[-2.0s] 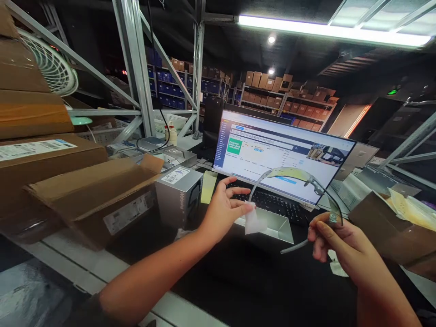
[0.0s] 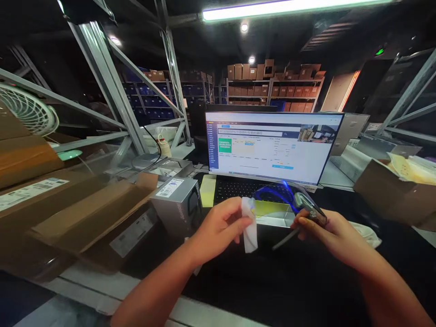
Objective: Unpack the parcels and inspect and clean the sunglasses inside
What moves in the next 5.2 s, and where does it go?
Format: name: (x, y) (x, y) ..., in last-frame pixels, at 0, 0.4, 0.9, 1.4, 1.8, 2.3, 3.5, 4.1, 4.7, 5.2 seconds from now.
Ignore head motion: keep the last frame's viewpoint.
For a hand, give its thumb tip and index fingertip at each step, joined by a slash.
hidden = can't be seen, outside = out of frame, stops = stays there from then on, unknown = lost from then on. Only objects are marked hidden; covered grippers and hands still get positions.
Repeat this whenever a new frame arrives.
sports sunglasses: (286, 202) (272, 208) (299, 182) (296, 186) (305, 213) (283, 274) (223, 240) (225, 230) hidden hidden
white paper strip: (249, 224) (260, 221) (296, 188) (291, 191) (300, 221) hidden hidden hidden hidden hidden
grey drawstring pouch: (196, 267) (196, 267) (209, 249) (220, 218) (247, 231) (243, 229) (210, 225) (217, 226) (215, 233) (222, 244)
left hand: (251, 218)/(251, 222) (252, 219)/(250, 218) (230, 215)/(225, 223) (218, 205)/(222, 210) (238, 231)/(243, 230) (241, 246)/(245, 254) (204, 230)/(205, 245) (212, 233)/(210, 249) unknown
right hand: (297, 218)/(297, 228) (273, 230)/(271, 228) (318, 190)/(314, 188) (317, 194)/(310, 191) (337, 228)/(324, 225) (302, 298)/(293, 280) (237, 252)/(230, 251) (242, 237)/(233, 234) (230, 239)/(223, 235) (238, 251)/(239, 260)

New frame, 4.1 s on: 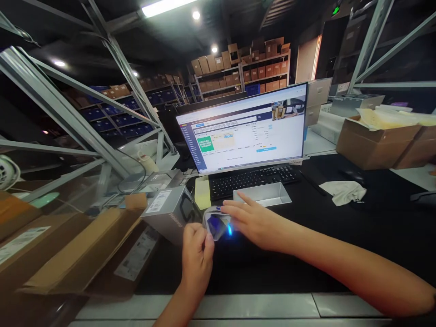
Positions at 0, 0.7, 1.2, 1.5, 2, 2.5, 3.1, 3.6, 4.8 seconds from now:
grey drawstring pouch: (213, 223) (215, 230) (222, 238) (229, 234) (232, 232) (248, 216) (252, 207) (241, 244) hidden
black Wakening glasses case: (251, 234) (251, 234) (251, 234) (251, 234) (251, 234) (251, 234) (246, 248) (246, 259) (281, 243)
right hand: (236, 227)/(228, 226) (229, 231)/(222, 229) (237, 240)/(239, 247) (249, 237)/(251, 249) (294, 207)/(292, 214) (290, 201)/(292, 176) (255, 209)/(253, 191) (255, 251)/(241, 238) (308, 256)/(294, 232)

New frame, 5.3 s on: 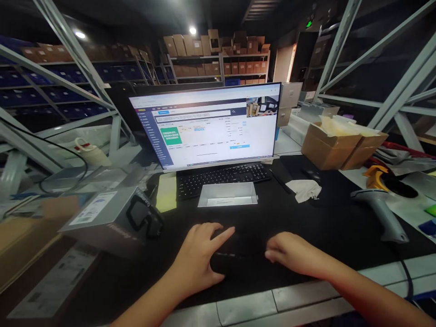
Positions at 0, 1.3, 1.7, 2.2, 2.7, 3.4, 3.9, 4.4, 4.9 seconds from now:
black Wakening glasses case: (238, 253) (220, 275) (258, 247) (259, 236) (261, 227) (237, 233) (240, 231) (257, 219) hidden
silver inner box tray: (228, 194) (228, 194) (228, 194) (233, 219) (216, 250) (239, 236) (242, 240) (257, 231) hidden
silver box sleeve with goggles print: (114, 223) (114, 223) (114, 223) (114, 223) (114, 223) (114, 223) (155, 214) (185, 219) (224, 232)
left hand: (215, 267)/(233, 230) outside/(214, 245) (238, 279)/(252, 231) (205, 241)/(214, 237) (215, 271)/(215, 277) (145, 226)/(102, 215) (117, 216)/(107, 213) (155, 219)/(156, 222) (192, 249)/(186, 243)
right hand: (267, 253)/(274, 264) (236, 216)/(254, 227) (267, 254)/(264, 203) unknown

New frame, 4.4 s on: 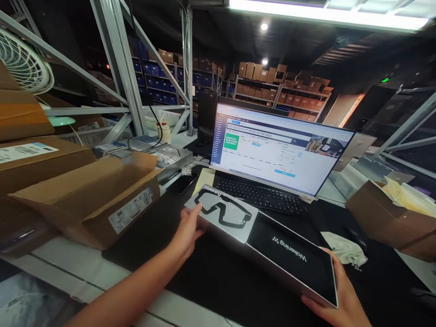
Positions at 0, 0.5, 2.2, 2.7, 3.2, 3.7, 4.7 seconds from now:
silver box sleeve with goggles print: (221, 216) (254, 247) (262, 246) stops
black computer mouse: (358, 238) (358, 238) (352, 235) (357, 235) (362, 234) (369, 234) (351, 231)
left hand: (201, 204)/(198, 207) (224, 248)/(213, 238) (236, 201)/(234, 192) stops
right hand: (306, 286)/(319, 248) (268, 306)/(294, 235) (344, 235)/(343, 227) unknown

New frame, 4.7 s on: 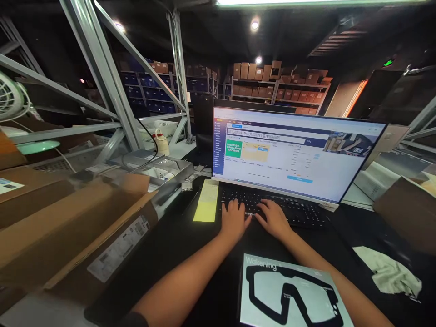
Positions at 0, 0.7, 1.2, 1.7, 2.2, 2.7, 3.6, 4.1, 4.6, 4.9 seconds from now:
right hand: (258, 214)/(257, 206) (256, 214)/(257, 204) (261, 211)/(260, 206) (263, 211)/(259, 210) (254, 211)/(252, 209) (257, 208)/(254, 207) (272, 200)/(273, 201) (269, 209)/(261, 205) (260, 213)/(256, 208) (258, 213)/(254, 207)

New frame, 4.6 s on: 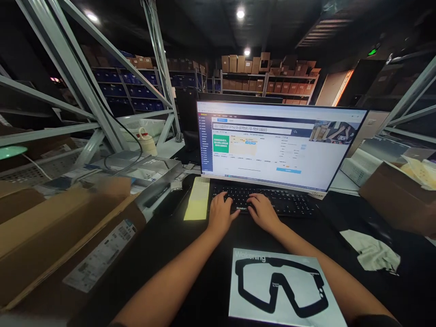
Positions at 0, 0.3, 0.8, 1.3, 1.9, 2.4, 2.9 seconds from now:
right hand: (250, 207)/(246, 202) (248, 207)/(244, 202) (248, 203)/(244, 191) (241, 207)/(239, 199) (247, 207)/(246, 191) (318, 201)/(316, 200) (364, 223)/(365, 213)

